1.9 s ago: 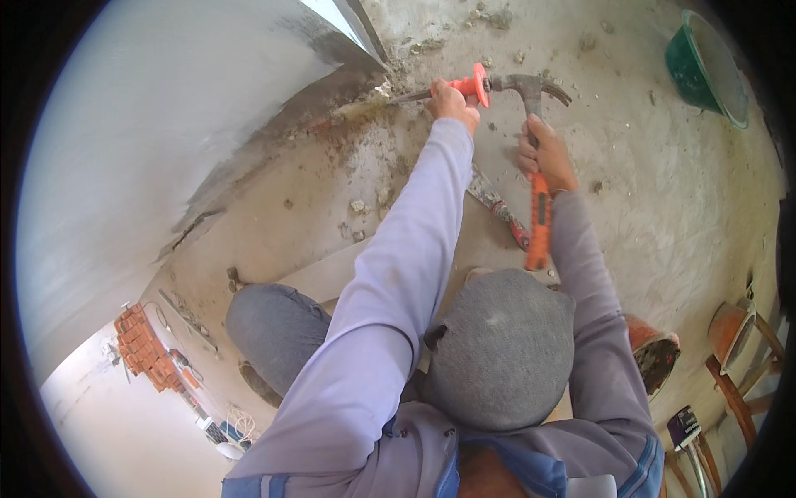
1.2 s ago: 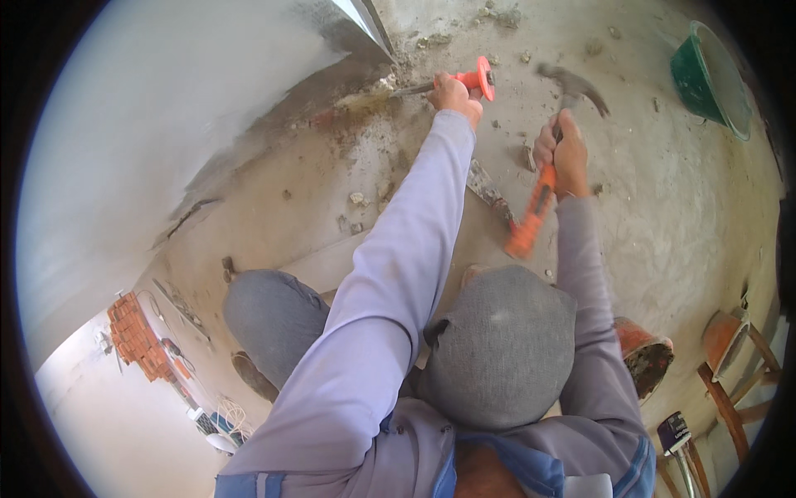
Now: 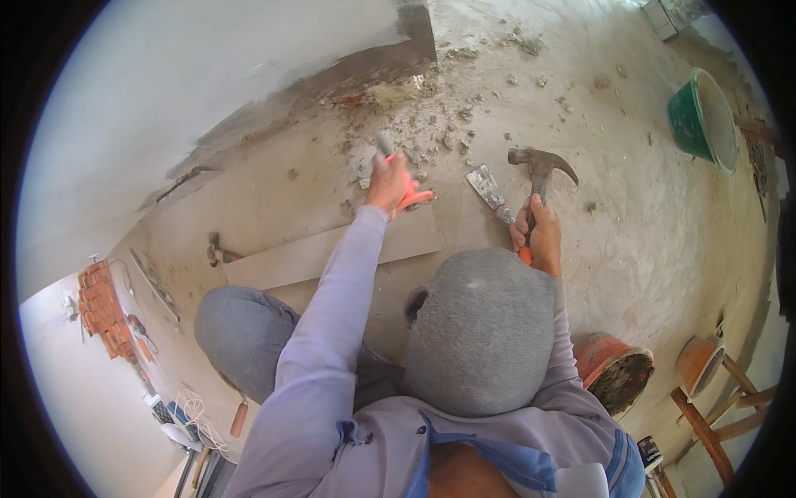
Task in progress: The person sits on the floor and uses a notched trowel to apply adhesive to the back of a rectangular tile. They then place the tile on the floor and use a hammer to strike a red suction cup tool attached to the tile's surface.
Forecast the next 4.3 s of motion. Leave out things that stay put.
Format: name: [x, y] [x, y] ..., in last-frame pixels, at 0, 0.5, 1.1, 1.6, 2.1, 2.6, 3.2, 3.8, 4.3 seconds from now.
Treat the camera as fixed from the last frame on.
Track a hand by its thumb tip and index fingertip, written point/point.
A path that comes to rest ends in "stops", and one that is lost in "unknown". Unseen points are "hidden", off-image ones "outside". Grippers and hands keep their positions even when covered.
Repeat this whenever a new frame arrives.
chisel with orange hand guard: [403, 184] [405, 165] [439, 120] [437, 113] [399, 155] [452, 122] [450, 115] [442, 114] [470, 121]
claw hammer with orange handle: [536, 199] [544, 202] [547, 198] [485, 178] [506, 188] [533, 192] [539, 200] [510, 187] [545, 196]
left hand: [401, 155]/[403, 161] [391, 138]/[402, 149] [420, 103]/[432, 112] [419, 95]/[431, 100] [385, 135]/[396, 145] [426, 104]/[446, 111] [422, 100]/[438, 109] [413, 104]/[430, 110] [440, 105]/[460, 116]
right hand: [539, 197]/[529, 211] [554, 202]/[533, 209] [561, 189]/[534, 190] [503, 172]/[488, 189] [507, 192]/[497, 212] [544, 186]/[526, 201] [544, 191]/[518, 197] [517, 170]/[497, 189] [558, 186]/[537, 198]

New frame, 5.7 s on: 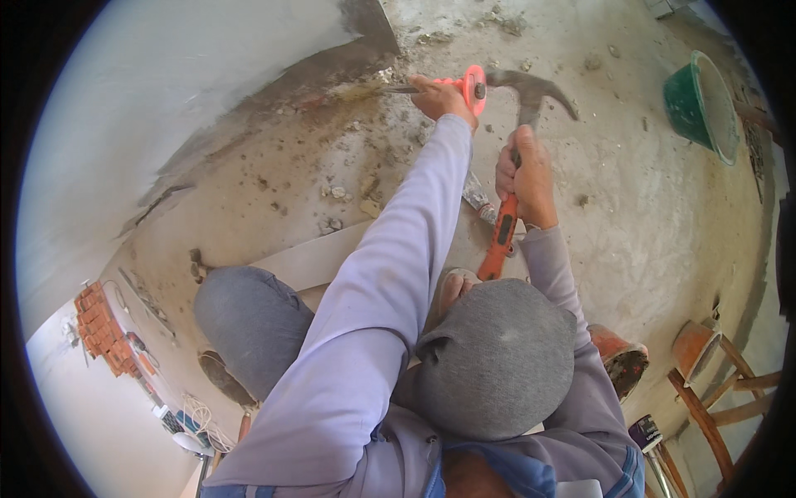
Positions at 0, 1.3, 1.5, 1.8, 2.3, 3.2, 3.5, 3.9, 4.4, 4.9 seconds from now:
chisel with orange hand guard: [448, 87] [426, 117] [420, 132] [397, 142] [396, 137] [389, 142] [394, 135] [401, 142] [400, 136] [431, 124]
claw hammer with orange handle: [517, 156] [513, 187] [510, 190] [485, 213] [469, 219] [445, 229] [452, 234] [465, 247] [461, 246] [522, 198]
left hand: [412, 74]/[435, 82] [396, 102]/[421, 109] [396, 116]/[416, 121] [385, 121]/[398, 132] [386, 121]/[400, 133] [378, 118]/[391, 130] [381, 116]/[396, 131] [388, 119]/[403, 132] [387, 114]/[404, 126] [418, 106]/[425, 112]
right hand: [536, 126]/[520, 146] [526, 176]/[505, 194] [506, 194]/[501, 207] [469, 227]/[485, 210] [451, 242]/[459, 225] [427, 246]/[439, 229] [434, 243]/[445, 226] [447, 261]/[459, 243] [447, 249]/[457, 232] [536, 194]/[513, 208]

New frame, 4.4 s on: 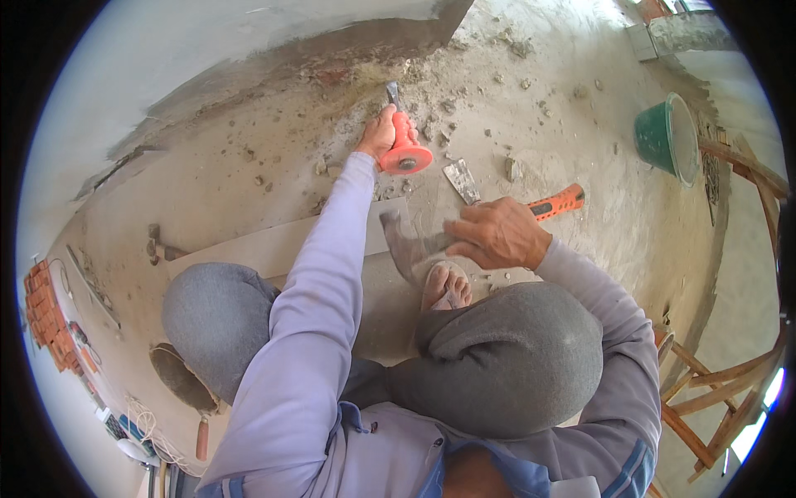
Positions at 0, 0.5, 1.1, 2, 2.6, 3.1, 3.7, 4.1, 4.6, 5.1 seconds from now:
chisel with orange hand guard: [402, 128] [435, 121] [459, 101] [472, 96] [448, 89] [403, 160] [79, 419] [129, 394] [115, 356] hidden
claw hammer with orange handle: [466, 233] [529, 189] [516, 157] [537, 155] [544, 153] [571, 184] [541, 195] [520, 200] [452, 217] [166, 307]
left hand: [393, 104]/[408, 119] [425, 102]/[432, 109] [441, 83]/[445, 82] [453, 84]/[453, 82] [443, 81]/[436, 79] [408, 141]/[401, 140] unknown
right hand: [455, 234]/[462, 220] [543, 188]/[516, 201] [524, 152]/[502, 165] [544, 145]/[527, 160] [540, 139]/[523, 150] [550, 173]/[552, 178] [529, 212]/[540, 200] [325, 156]/[292, 155] [354, 98]/[325, 105] [251, 147]/[236, 146]

